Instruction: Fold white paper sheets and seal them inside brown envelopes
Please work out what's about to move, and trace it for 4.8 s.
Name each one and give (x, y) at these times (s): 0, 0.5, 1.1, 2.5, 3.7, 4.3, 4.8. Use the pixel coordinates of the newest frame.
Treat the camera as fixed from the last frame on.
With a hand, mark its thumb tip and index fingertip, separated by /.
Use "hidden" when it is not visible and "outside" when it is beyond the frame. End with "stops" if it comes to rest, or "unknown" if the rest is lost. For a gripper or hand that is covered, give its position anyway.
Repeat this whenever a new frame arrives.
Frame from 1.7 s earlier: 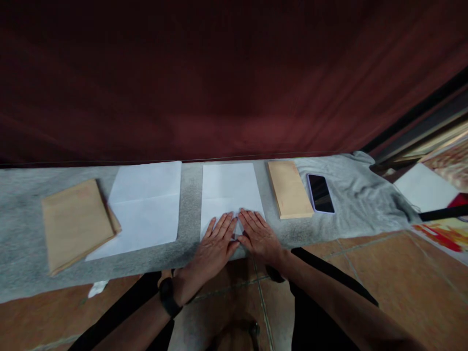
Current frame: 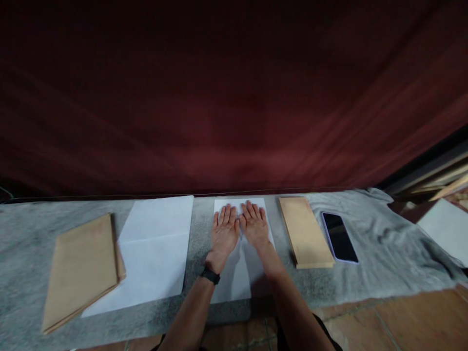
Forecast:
left hand: (235, 222)/(233, 209) (222, 222)/(214, 207) (229, 245)/(224, 225) (217, 221)/(215, 222) (211, 251)/(222, 247) (204, 225)/(199, 225) (222, 240)/(216, 223)
right hand: (242, 217)/(242, 206) (253, 215)/(261, 203) (251, 239)/(256, 221) (264, 213)/(263, 214) (277, 244)/(269, 237) (294, 213)/(288, 217) (265, 219)/(263, 215)

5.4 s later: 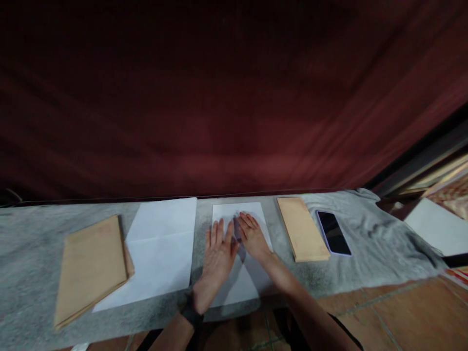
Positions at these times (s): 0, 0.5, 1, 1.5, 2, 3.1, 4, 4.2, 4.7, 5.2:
white paper sheet: (240, 250) (240, 250) (240, 250) (240, 250) (240, 250) (240, 250) (244, 260) (244, 256) (241, 240) (240, 237)
left hand: (232, 244)/(230, 225) (240, 248)/(234, 231) (233, 223)/(234, 211) (226, 217)/(218, 207) (240, 263)/(241, 243) (226, 297)/(241, 276) (221, 298)/(232, 298) (224, 287)/(226, 290) unknown
right hand: (240, 229)/(234, 219) (250, 216)/(253, 205) (238, 217)/(236, 208) (254, 215)/(259, 205) (246, 268)/(246, 246) (269, 299)/(259, 268) (282, 286)/(267, 288) (276, 277)/(271, 282) (269, 246)/(268, 250) (264, 235)/(267, 239)

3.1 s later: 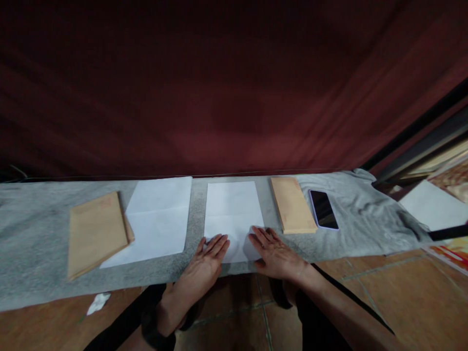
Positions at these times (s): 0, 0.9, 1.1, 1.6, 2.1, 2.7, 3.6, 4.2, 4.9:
white paper sheet: (234, 219) (234, 231) (234, 228) (233, 216) (232, 212) stops
left hand: (216, 261)/(231, 245) (211, 261)/(220, 261) (213, 252)/(216, 255) unknown
right hand: (256, 263)/(248, 238) (268, 253)/(254, 254) (263, 245)/(258, 249) (259, 220)/(258, 224) (255, 211)/(258, 214) (254, 204)/(258, 206) (252, 201)/(257, 194) (231, 216)/(233, 202) (235, 217)/(233, 203)

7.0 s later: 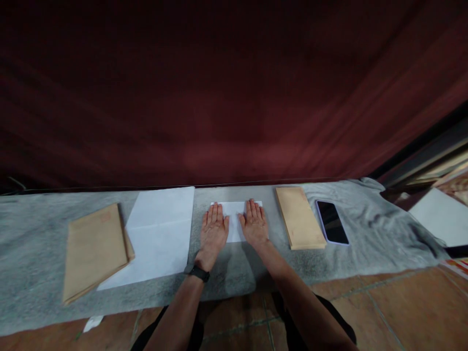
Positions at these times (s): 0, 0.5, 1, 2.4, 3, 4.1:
left hand: (226, 219)/(220, 206) (218, 219)/(210, 207) (237, 242)/(239, 224) (221, 220)/(214, 208) (217, 227)/(205, 210) (225, 231)/(214, 208)
right hand: (241, 215)/(248, 202) (256, 218)/(264, 205) (241, 241)/(243, 222) (246, 216)/(253, 203) (223, 254)/(229, 226) (272, 218)/(270, 210)

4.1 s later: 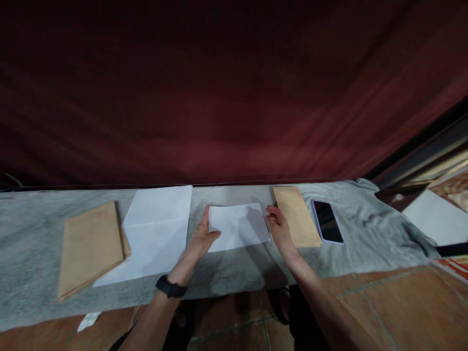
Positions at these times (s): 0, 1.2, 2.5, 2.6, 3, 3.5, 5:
left hand: (222, 230)/(211, 207) (239, 223)/(233, 209) (232, 247)/(231, 228) (231, 246)/(226, 228) (223, 247)/(215, 231) (234, 225)/(236, 211) (234, 236)/(235, 220)
right hand: (268, 217)/(266, 209) (241, 224)/(240, 210) (239, 248)/(244, 227) (243, 246)/(250, 225) (252, 241)/(259, 224) (234, 219)/(234, 209) (240, 235)/(241, 219)

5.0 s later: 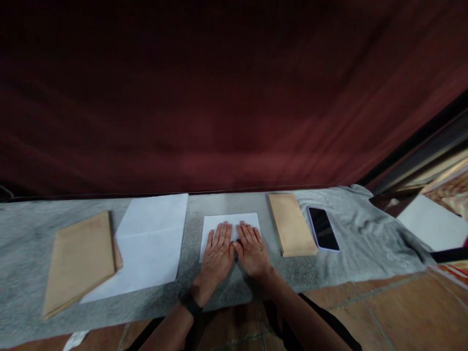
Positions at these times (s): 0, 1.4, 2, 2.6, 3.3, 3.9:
left hand: (230, 245)/(231, 228) (235, 256)/(236, 238) (246, 286)/(243, 264) (244, 287)/(244, 264) (228, 239)/(228, 223) (218, 233)/(210, 219)
right hand: (236, 244)/(237, 228) (234, 240)/(232, 226) (219, 251)/(214, 238) (214, 237)/(213, 224) (234, 239)/(234, 223) (245, 234)/(253, 219)

